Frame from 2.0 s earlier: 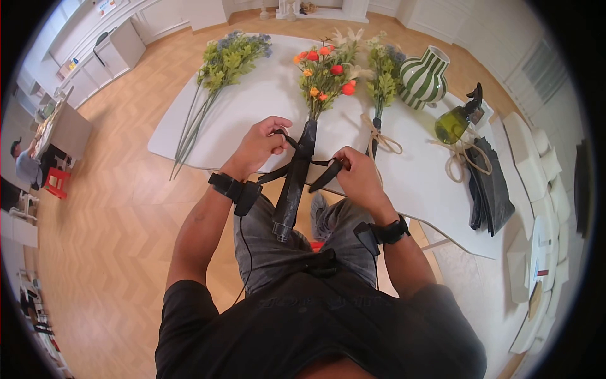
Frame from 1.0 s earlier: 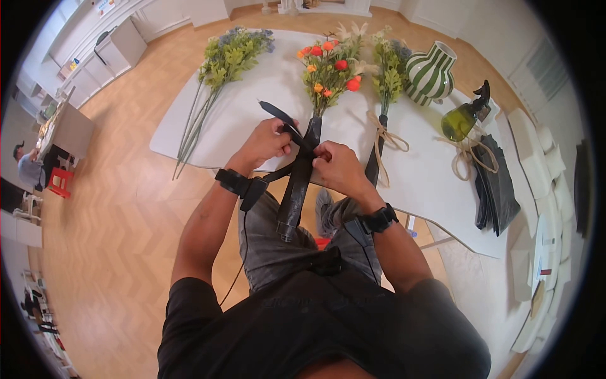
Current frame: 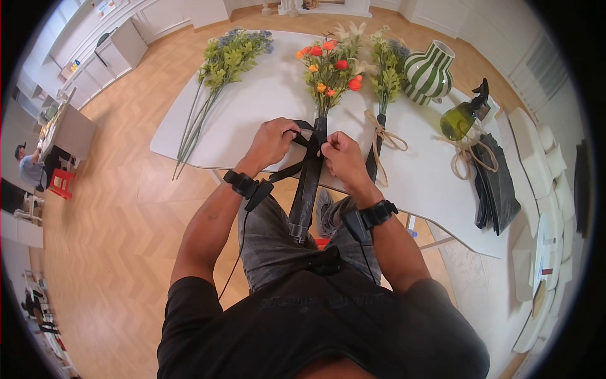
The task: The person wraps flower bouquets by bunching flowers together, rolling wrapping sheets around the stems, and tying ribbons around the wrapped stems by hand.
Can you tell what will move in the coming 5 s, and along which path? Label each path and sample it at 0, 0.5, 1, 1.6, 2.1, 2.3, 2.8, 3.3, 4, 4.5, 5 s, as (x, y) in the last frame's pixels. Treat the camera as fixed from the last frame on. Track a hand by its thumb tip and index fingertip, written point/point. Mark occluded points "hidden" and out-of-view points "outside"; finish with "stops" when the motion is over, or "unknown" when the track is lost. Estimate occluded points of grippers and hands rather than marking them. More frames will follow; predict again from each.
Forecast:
black ribbon: (310, 145) (312, 148) (312, 144) (305, 166) (321, 149) (321, 152) (324, 147) stops
left hand: (292, 133)/(297, 130) (291, 133)/(298, 128) (305, 124)/(314, 122) (326, 137)/(332, 131) (319, 143)/(323, 144) (320, 150)/(320, 148) (320, 151)/(319, 149) (318, 144)/(324, 143) (303, 134)/(302, 131) (295, 129)/(304, 109) (306, 133)/(309, 131)
right hand: (323, 145)/(325, 146) (326, 144)/(327, 146) (323, 146)/(320, 146) (320, 144)/(319, 145) (327, 140)/(323, 143) (329, 150)/(327, 150) (334, 147)/(333, 139) (333, 141)/(335, 132) (348, 155)/(352, 155) (362, 151)/(359, 135) (338, 156)/(346, 159)

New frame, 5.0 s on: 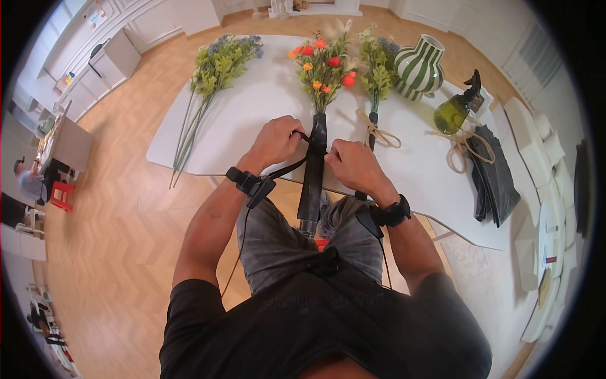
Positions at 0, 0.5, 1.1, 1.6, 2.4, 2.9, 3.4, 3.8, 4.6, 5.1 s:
orange flower bouquet in black wrap: (319, 122) (324, 123) (331, 99) (349, 97) (369, 91) stops
black ribbon: (316, 148) (321, 148) (323, 122) (339, 117) stops
black wrapping sheet: (496, 173) (496, 173) (496, 173) (496, 173) (496, 173) (496, 173) (501, 178) (519, 149) (383, 117) (402, 136)
left hand: (297, 135)/(300, 133) (305, 126)/(302, 130) (331, 106)/(324, 113) (334, 95)/(329, 94) (309, 140)/(307, 136) (296, 138)/(296, 134) (294, 128)/(297, 129) (382, 144)/(384, 111) (364, 142)/(360, 123) (368, 154)/(365, 131)
right hand: (330, 157)/(338, 159) (334, 162)/(342, 163) (361, 152)/(362, 153) (415, 168)/(413, 169) (414, 164)/(413, 165) (495, 201)/(492, 202) (516, 212)/(513, 215) (537, 158)/(537, 162) (485, 190)/(479, 188) (439, 183)/(433, 177)

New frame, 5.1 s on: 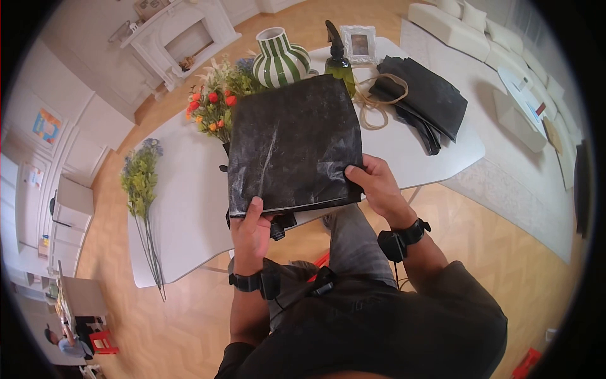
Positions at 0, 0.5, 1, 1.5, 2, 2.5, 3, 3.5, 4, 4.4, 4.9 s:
black wrapping sheet: (295, 144) (312, 156) (320, 163) (320, 159) (250, 170) (281, 183) (273, 189) (284, 189) stops
black wrapping sheet: (424, 95) (424, 95) (424, 95) (424, 95) (424, 95) (424, 95) (424, 95) (424, 95) (424, 95) (425, 91) (451, 63)
left hand: (257, 199)/(247, 178) (310, 217)/(284, 173) (303, 208)/(294, 189) (290, 197)/(293, 189) (173, 221)/(178, 210) (196, 250)/(196, 243) (186, 254)/(185, 247) stops
right hand: (348, 168)/(338, 166) (340, 150)/(329, 150) (325, 190)/(318, 151) (318, 215)/(327, 160) (377, 164)/(375, 156) (376, 172)/(377, 178) (378, 175)/(375, 181) (458, 135)/(459, 138) (454, 109)/(456, 122) (448, 115)/(452, 123) (481, 74)/(484, 80)

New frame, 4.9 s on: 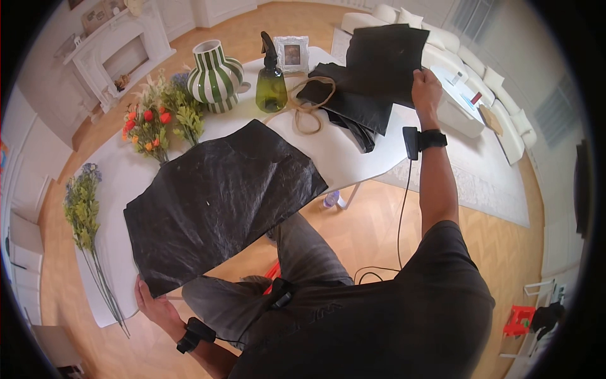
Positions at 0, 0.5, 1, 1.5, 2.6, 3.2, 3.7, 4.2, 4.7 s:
black wrapping sheet: (223, 204) (251, 133) stops
black wrapping sheet: (383, 64) (345, 76) (242, 185) (252, 166) (221, 205) (223, 206) (220, 198) (223, 194) (221, 193)
left hand: (139, 283)/(139, 273) (135, 285)/(123, 279) (225, 220)/(207, 201) (191, 239)/(186, 230) (157, 276)/(151, 265) (142, 275)/(143, 264) (145, 263)/(143, 253) (145, 252)/(151, 248) (134, 258)/(140, 254)
right hand: (413, 71)/(416, 77) (353, 108)/(363, 111) (275, 241)/(280, 234) (334, 173)/(335, 173) (293, 220)/(288, 229) (296, 221)/(291, 232) (274, 225)/(279, 233) (293, 216)/(290, 229) (305, 206)/(298, 226)

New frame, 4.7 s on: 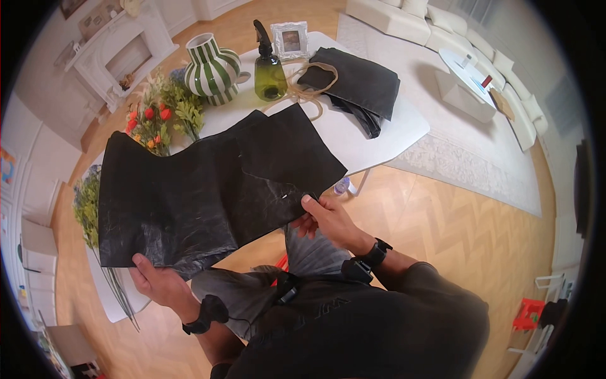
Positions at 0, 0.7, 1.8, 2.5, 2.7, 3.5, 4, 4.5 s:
black wrapping sheet: (218, 188) (220, 200) (223, 199) stops
black wrapping sheet: (356, 81) (357, 80) (348, 99) (360, 73) (364, 51) (202, 207) (219, 165) (185, 221)
left hand: (136, 256)/(142, 251) (132, 263)/(133, 253) (142, 259)/(144, 251) (149, 241)/(133, 233) (135, 239)/(103, 241) (190, 255)/(193, 241) (204, 266)/(199, 256) (162, 295)/(161, 299)
right hand: (305, 197)/(299, 218) (385, 106)/(387, 115) (397, 117)/(400, 125) (407, 102)/(419, 111) (402, 100)/(419, 108) (241, 291)/(241, 263) (237, 245)/(225, 232) (278, 229)/(277, 240)

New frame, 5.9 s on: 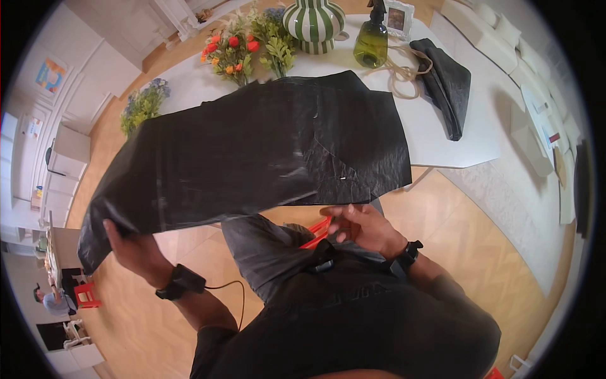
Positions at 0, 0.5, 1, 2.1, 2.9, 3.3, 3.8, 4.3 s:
black wrapping sheet: (341, 81) (341, 85) (251, 226) (534, 163) (456, 90) (448, 97) (458, 98) (455, 98)
black wrapping sheet: (355, 142) (310, 147) (307, 147) (540, 87) (464, 80) (459, 86) (469, 90) (466, 90)
black wrapping sheet: (213, 166) (149, 186) (132, 190) (182, 165) (193, 169) (196, 166) (192, 164) (161, 151)
left hand: (108, 221)/(113, 203) (87, 235)/(84, 226) (85, 197)/(83, 182) (116, 164)/(124, 144) (131, 189)/(132, 174) (129, 186)/(131, 172) (116, 181)/(120, 166) (81, 169)/(83, 149)
right hand: (345, 207)/(328, 215) (368, 169)/(356, 171) (384, 175)/(368, 164) unknown

